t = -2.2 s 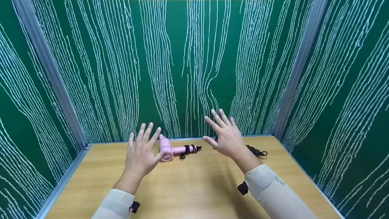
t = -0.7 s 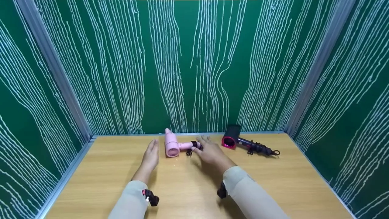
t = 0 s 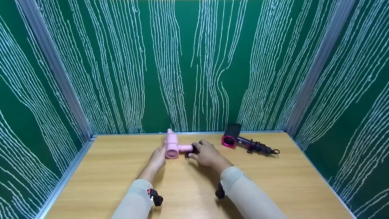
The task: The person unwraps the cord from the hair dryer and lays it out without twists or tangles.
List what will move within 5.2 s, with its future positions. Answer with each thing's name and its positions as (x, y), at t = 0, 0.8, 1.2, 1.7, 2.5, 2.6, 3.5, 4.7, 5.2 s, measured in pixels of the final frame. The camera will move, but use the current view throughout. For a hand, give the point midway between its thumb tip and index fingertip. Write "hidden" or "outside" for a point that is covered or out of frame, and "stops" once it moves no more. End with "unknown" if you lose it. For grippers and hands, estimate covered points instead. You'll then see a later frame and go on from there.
pink hair dryer with black cord: (179, 148) (180, 164) (182, 166) (181, 164) (181, 161) (181, 161) (182, 163) (170, 153) (170, 148)
left hand: (174, 140) (178, 156) (180, 156) (180, 154) (182, 146) (183, 145) (184, 148) (168, 139) (167, 137)
right hand: (198, 147) (198, 163) (200, 168) (199, 166) (201, 156) (203, 158) (200, 147) (192, 150) (192, 165)

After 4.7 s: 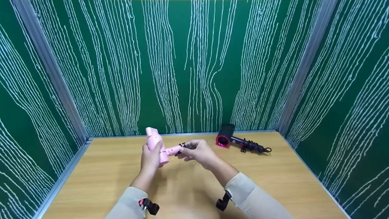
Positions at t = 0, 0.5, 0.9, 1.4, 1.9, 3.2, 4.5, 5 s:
pink hair dryer with black cord: (165, 151) (165, 147) (167, 151) (169, 157) (170, 161) (162, 152) (164, 152) (166, 158)
left hand: (163, 139) (162, 137) (166, 139) (171, 143) (173, 146) (160, 139) (163, 141) (167, 144)
right hand: (187, 149) (187, 163) (192, 162) (197, 156) (201, 144) (195, 155) (200, 154) (200, 151)

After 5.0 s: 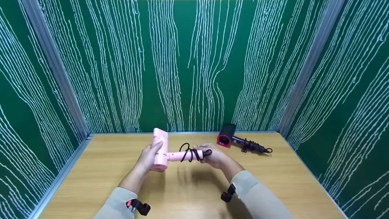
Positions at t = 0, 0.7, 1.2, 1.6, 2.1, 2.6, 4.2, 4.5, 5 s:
pink hair dryer with black cord: (167, 156) (165, 159) (164, 158) (162, 155) (158, 152) (156, 150) (163, 157) stops
left hand: (168, 142) (166, 144) (165, 144) (162, 142) (155, 140) (153, 140) (165, 142) (167, 145) (164, 145)
right hand: (201, 149) (202, 143) (202, 140) (200, 139) (197, 140) (199, 146) (203, 156) (202, 150) (202, 143)

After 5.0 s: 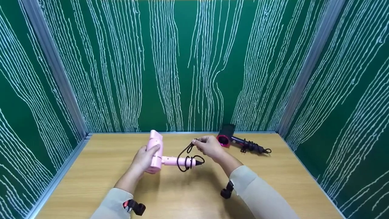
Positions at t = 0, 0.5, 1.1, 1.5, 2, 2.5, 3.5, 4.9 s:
pink hair dryer with black cord: (162, 159) (161, 159) (157, 155) (155, 153) (154, 151) (155, 149) (160, 151) (162, 163)
left hand: (163, 144) (162, 144) (155, 141) (152, 140) (150, 138) (151, 138) (159, 139) (166, 148)
right hand: (201, 143) (201, 139) (202, 137) (202, 137) (203, 141) (203, 146) (204, 152) (204, 142)

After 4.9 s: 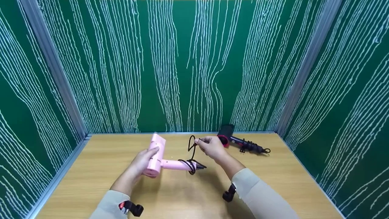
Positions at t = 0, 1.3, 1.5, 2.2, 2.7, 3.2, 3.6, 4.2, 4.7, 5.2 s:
pink hair dryer with black cord: (162, 163) (158, 160) (156, 158) (153, 154) (153, 153) (154, 151) (155, 151) (158, 154) (162, 161) (162, 165)
left hand: (166, 148) (158, 147) (155, 146) (150, 143) (150, 141) (151, 141) (153, 140) (157, 142) (163, 147) (165, 151)
right hand: (204, 142) (205, 127) (206, 128) (209, 130) (212, 136) (212, 143) (209, 146) (208, 149) (207, 149) (206, 144)

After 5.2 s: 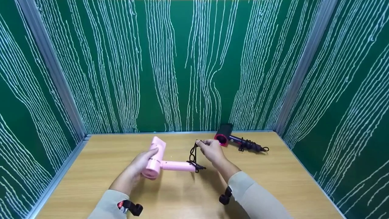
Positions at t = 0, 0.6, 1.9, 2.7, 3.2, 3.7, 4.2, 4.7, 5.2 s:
pink hair dryer with black cord: (162, 164) (162, 166) (154, 157) (152, 153) (154, 151) (156, 151) (157, 156) (152, 157) (140, 155)
left hand: (164, 150) (167, 153) (152, 146) (148, 143) (150, 141) (152, 140) (155, 143) (151, 140) (137, 139)
right hand: (205, 143) (204, 130) (209, 126) (215, 136) (214, 145) (211, 149) (212, 142) (216, 135) (226, 135)

